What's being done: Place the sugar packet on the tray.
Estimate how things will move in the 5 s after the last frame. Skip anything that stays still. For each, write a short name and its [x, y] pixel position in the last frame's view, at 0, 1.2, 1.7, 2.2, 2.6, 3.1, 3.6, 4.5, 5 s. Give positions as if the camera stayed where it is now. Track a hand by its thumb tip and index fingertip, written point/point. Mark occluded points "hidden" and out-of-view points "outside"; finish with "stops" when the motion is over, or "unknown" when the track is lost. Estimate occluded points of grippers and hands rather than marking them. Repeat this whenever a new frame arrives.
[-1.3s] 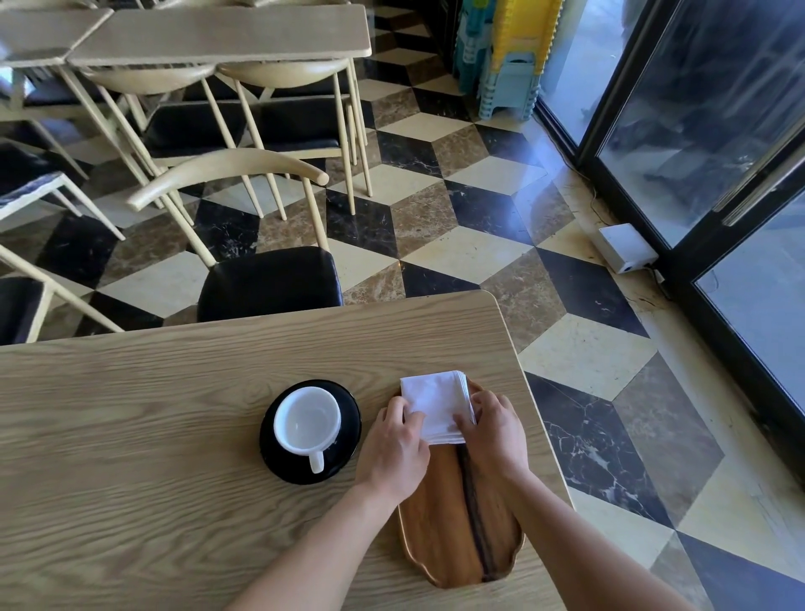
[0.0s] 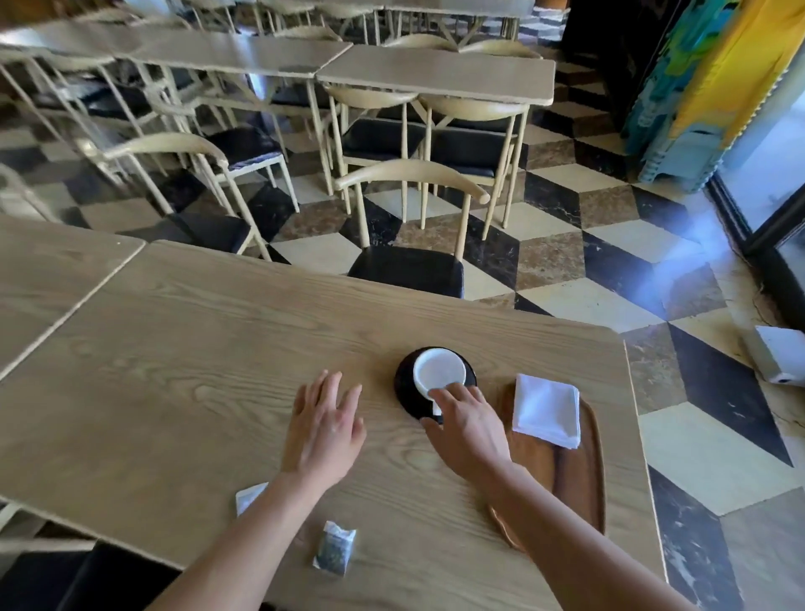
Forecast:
small whitish sugar packet: [252, 499] [307, 509] [311, 511] [330, 475] [404, 451] [501, 466] [544, 471] stops
small dark translucent sugar packet: [335, 548] [333, 522] [337, 518] [358, 476] [436, 459] [540, 482] [577, 484] [572, 480] [569, 483]
left hand: [352, 428]/[350, 396] [312, 507]/[312, 480] [316, 510]/[314, 487] [327, 478]/[334, 466] [399, 449]/[406, 438] [491, 461]/[500, 449] [523, 464]/[532, 449] [522, 488]/[534, 470] [507, 491]/[521, 485]
right hand: [426, 417]/[431, 395] [342, 511]/[349, 494] [352, 511]/[352, 492] [369, 472]/[372, 465] [445, 454]/[445, 454] [546, 479]/[544, 476] [573, 483]/[569, 470] [576, 489]/[580, 485] [577, 489]/[567, 480]

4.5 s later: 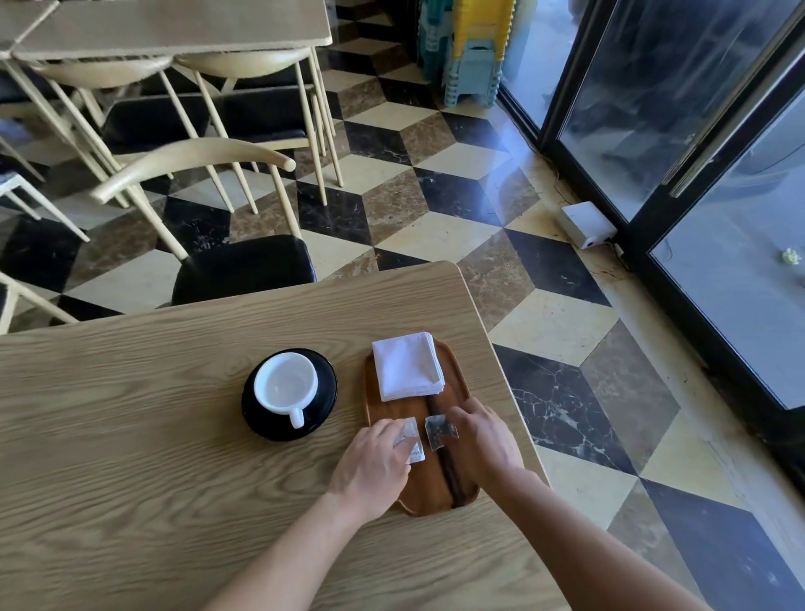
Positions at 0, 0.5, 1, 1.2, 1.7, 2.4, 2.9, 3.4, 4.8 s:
left hand: [404, 458]/[411, 433] [393, 468]/[403, 455] [387, 458]/[401, 450] [394, 434]/[406, 423] [393, 427]/[399, 409] [399, 456]/[406, 435] [407, 453]/[405, 432] [412, 454]/[408, 437] [415, 443]/[413, 426]

